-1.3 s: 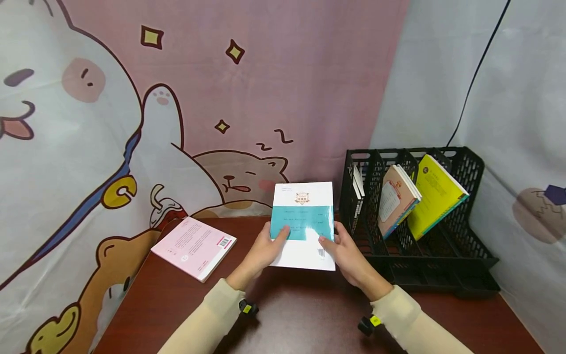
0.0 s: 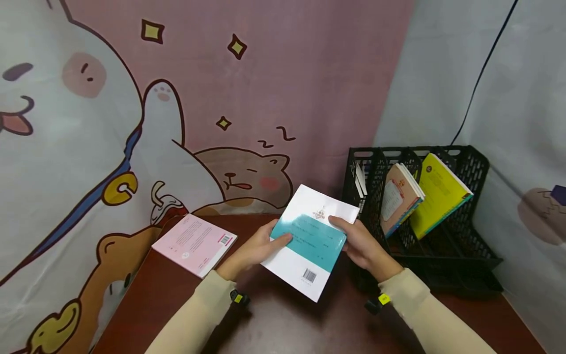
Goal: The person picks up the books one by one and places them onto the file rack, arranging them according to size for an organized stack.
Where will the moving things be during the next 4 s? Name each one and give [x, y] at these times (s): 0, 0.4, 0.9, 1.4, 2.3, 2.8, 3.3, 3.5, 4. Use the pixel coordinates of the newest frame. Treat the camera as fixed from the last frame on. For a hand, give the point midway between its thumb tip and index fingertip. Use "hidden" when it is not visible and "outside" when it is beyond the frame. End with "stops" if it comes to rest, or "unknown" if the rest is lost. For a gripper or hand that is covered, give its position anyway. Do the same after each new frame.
white and teal book: [310, 240] [322, 237] [360, 233] [406, 237] [483, 232] [497, 222] [513, 211] [512, 205] [497, 191]
left hand: [295, 232] [302, 233] [311, 243] [329, 249] [361, 249] stops
right hand: [332, 215] [345, 214] [388, 213] [439, 222] [535, 216] unknown

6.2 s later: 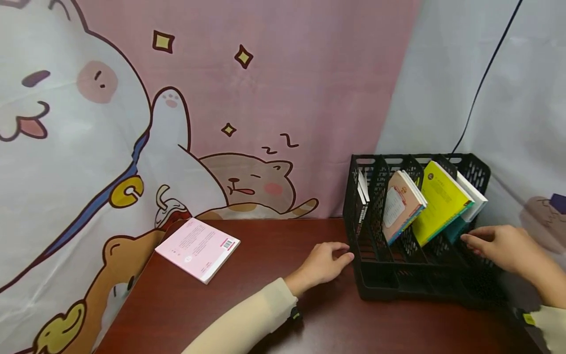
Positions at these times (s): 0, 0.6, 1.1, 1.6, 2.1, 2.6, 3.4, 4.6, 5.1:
pink book: [197, 249] [197, 249] [197, 249] [198, 249] [200, 249] [201, 250] [215, 254] [289, 242] [304, 244]
left hand: [356, 252] [302, 237] [236, 222] [196, 224] [191, 229] [183, 234] [191, 236] [259, 228] [273, 230]

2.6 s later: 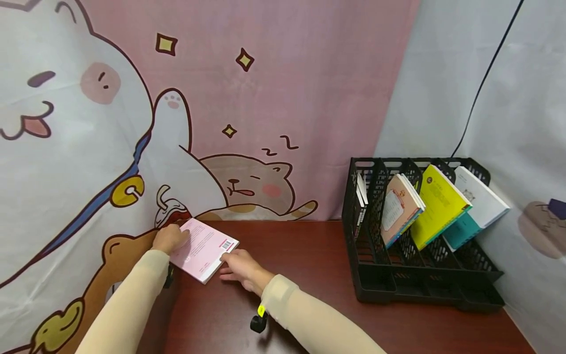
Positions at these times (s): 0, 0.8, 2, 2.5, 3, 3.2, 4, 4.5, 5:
pink book: [200, 250] [214, 254] [288, 243] [302, 245] [299, 247] [299, 256] [297, 256] [301, 228] [300, 226]
left hand: [182, 234] [190, 237] [258, 229] [272, 231] [273, 227] [277, 226] [281, 223] [284, 220] [290, 225]
right hand: [221, 260] [251, 253] [326, 234] [337, 231] [334, 234] [329, 240] [311, 244] [320, 228] [318, 229]

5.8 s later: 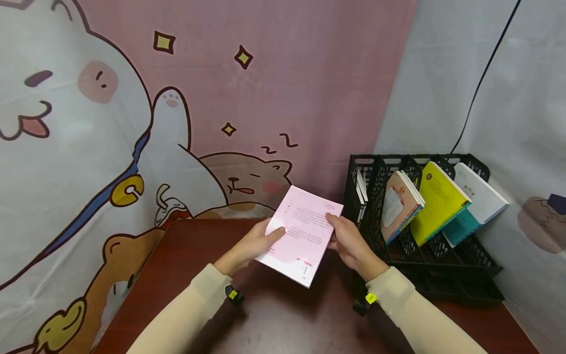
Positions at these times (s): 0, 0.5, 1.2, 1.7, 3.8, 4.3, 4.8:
pink book: [301, 235] [300, 242] [327, 235] [386, 237] hidden hidden [500, 182]
left hand: [289, 227] [290, 233] [293, 242] [311, 247] [364, 259] stops
right hand: [326, 216] [321, 218] [350, 212] [410, 214] unknown

